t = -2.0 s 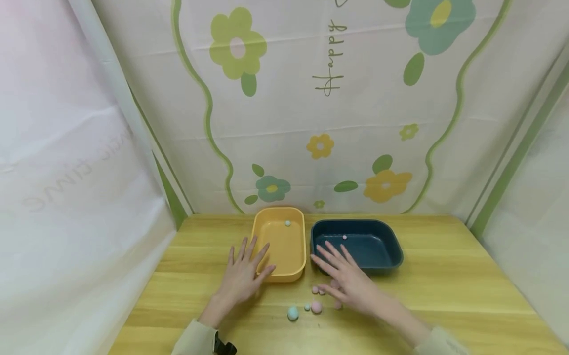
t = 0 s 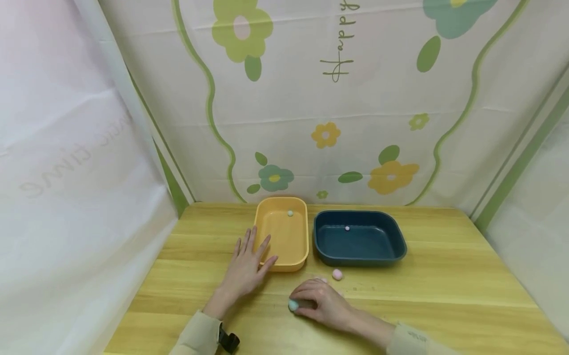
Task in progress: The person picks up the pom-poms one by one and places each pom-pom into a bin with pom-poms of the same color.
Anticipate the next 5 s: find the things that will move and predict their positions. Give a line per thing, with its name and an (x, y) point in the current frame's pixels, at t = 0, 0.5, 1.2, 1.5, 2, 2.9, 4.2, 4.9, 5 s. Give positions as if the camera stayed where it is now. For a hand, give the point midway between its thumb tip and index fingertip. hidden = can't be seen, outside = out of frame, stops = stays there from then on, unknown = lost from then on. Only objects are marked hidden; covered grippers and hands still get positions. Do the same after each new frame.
large light-blue pom-pom: (293, 305) (291, 299) (294, 287) (295, 276) (298, 257) (292, 232) (298, 256) stops
right hand: (291, 309) (291, 305) (294, 291) (294, 280) (297, 262) (290, 237) (289, 235) (295, 259) (296, 263)

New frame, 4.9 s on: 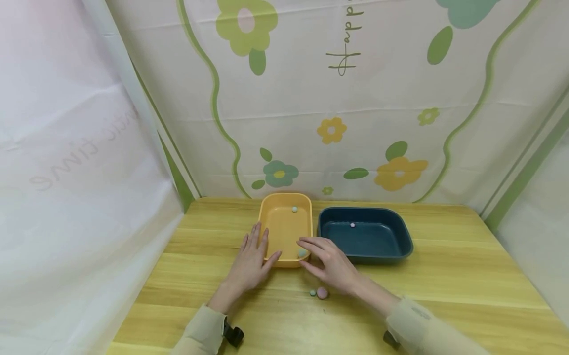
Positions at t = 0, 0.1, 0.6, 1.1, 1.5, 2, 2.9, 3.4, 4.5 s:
small light-blue pom-pom: (313, 292) (313, 292) (313, 292) (313, 292) (313, 292) (311, 291) (312, 290) (310, 287) (314, 265)
right hand: (299, 256) (300, 260) (304, 284) (308, 292) (309, 296) (310, 298) (311, 296) (311, 292) (312, 270)

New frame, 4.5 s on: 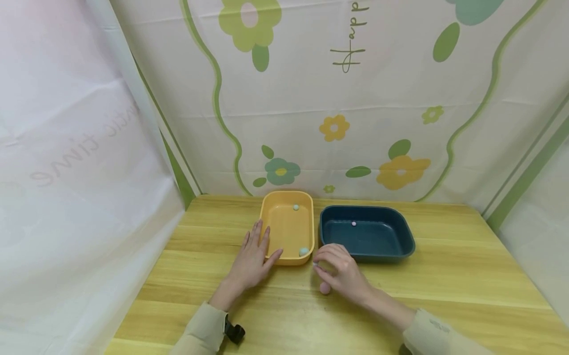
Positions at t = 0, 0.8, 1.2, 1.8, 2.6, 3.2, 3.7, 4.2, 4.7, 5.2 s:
small light-blue pom-pom: (316, 263) (310, 237) (305, 223) (303, 216) (300, 238) stops
right hand: (314, 268) (308, 241) (304, 226) (301, 219) (301, 230) (329, 234) (366, 236) (388, 233) stops

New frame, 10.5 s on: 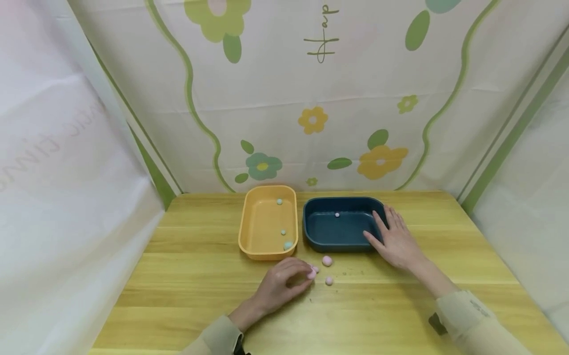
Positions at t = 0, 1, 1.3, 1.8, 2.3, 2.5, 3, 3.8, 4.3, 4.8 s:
large pink pom-pom: (311, 274) (317, 253) (321, 245) (334, 230) (339, 222) (339, 222) (344, 220) (337, 233) (332, 242) (332, 242)
left hand: (312, 282) (317, 261) (322, 252) (336, 236) (341, 227) (341, 227) (346, 225) (345, 229) (338, 240) (331, 246)

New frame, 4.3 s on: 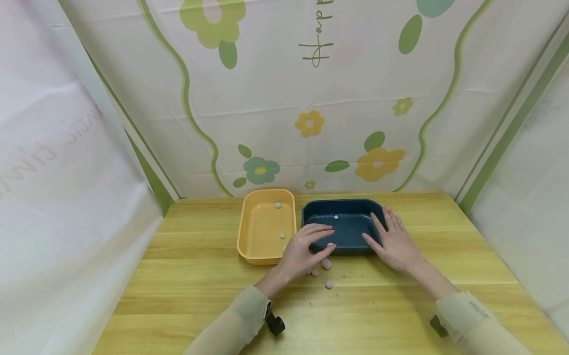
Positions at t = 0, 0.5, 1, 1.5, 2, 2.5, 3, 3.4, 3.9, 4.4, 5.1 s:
small pink pom-pom: (308, 271) (308, 271) (308, 271) (308, 271) (308, 271) (308, 271) (308, 270) (310, 272) (317, 272) (319, 266) (324, 255)
left hand: (336, 242) (330, 249) (320, 264) (315, 274) (313, 275) (312, 276) (311, 276) (314, 277) (320, 276) (321, 269) (326, 259)

